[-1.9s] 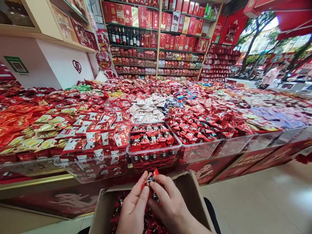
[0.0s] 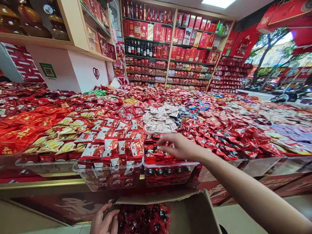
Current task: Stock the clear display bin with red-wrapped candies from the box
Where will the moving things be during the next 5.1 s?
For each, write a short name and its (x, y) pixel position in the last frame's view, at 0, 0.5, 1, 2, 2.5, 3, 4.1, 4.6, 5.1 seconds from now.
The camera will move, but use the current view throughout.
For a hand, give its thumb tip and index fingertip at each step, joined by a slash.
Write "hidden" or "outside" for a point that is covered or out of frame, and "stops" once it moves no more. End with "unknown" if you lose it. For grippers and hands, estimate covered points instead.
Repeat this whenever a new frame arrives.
red and black wrapped candy: hidden hidden (165, 224) (165, 201) (163, 209) (174, 212) (149, 140) (148, 142) hidden
red and black wrapped candy: hidden hidden hidden (175, 231) (172, 214) hidden (120, 205) (120, 206) (152, 204)

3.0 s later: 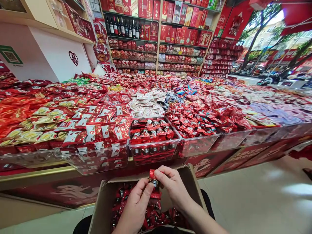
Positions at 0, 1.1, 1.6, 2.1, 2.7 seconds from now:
red and black wrapped candy: (155, 181) (134, 125) (132, 127) hidden hidden
red and black wrapped candy: hidden (110, 185) (110, 185) (135, 178) (145, 175)
left hand: (154, 183)/(158, 178) (108, 182)/(108, 180) (108, 182)/(108, 180) (132, 176)/(130, 168) (143, 173)/(143, 166)
right hand: (155, 171)/(154, 180) (135, 126)/(137, 125) (131, 127)/(136, 128) (135, 194)/(136, 184) (149, 181)/(152, 194)

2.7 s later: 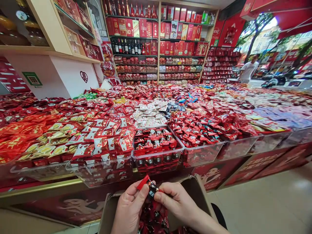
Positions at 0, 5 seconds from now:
right hand: (154, 194)/(158, 208) (161, 196)/(158, 196)

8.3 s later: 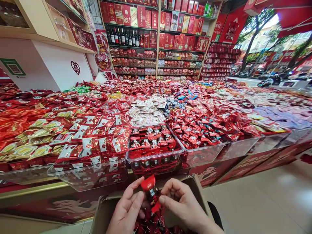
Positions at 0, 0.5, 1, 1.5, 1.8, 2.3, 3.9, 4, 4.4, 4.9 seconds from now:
red and black wrapped candy: (152, 193) (141, 138) (134, 151) (134, 144) (133, 148) hidden hidden hidden hidden hidden
red and black wrapped candy: hidden hidden hidden hidden hidden hidden hidden (158, 223) (165, 206) (166, 167)
left hand: (143, 193)/(143, 180) (109, 200)/(110, 194) (112, 204)/(113, 199) stops
right hand: (160, 196)/(164, 195) (144, 142)/(147, 144) (139, 154)/(142, 153) (132, 149)/(136, 137) (134, 145)/(136, 145) (139, 156)/(140, 155) unknown

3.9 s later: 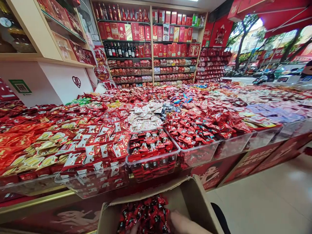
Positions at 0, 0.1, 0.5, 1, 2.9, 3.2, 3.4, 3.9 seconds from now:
red and black wrapped candy: hidden (161, 225) (164, 204) (163, 166) hidden hidden hidden hidden

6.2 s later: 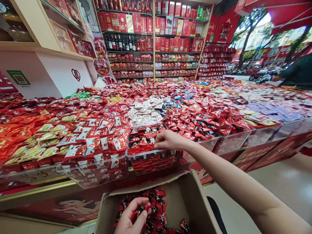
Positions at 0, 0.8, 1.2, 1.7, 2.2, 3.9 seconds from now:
red and black wrapped candy: (141, 211) (146, 188) (152, 190) (168, 136) (162, 136) hidden
left hand: (147, 208)/(145, 199) (150, 191)/(147, 185) (147, 184)/(147, 181) (141, 155)/(144, 150) (147, 148)/(149, 151) (148, 204)/(147, 195)
right hand: (155, 148)/(157, 149) (150, 194)/(151, 192) (155, 194)/(159, 199) (177, 136)/(171, 136) (167, 140)/(163, 141) (166, 220)/(160, 208)

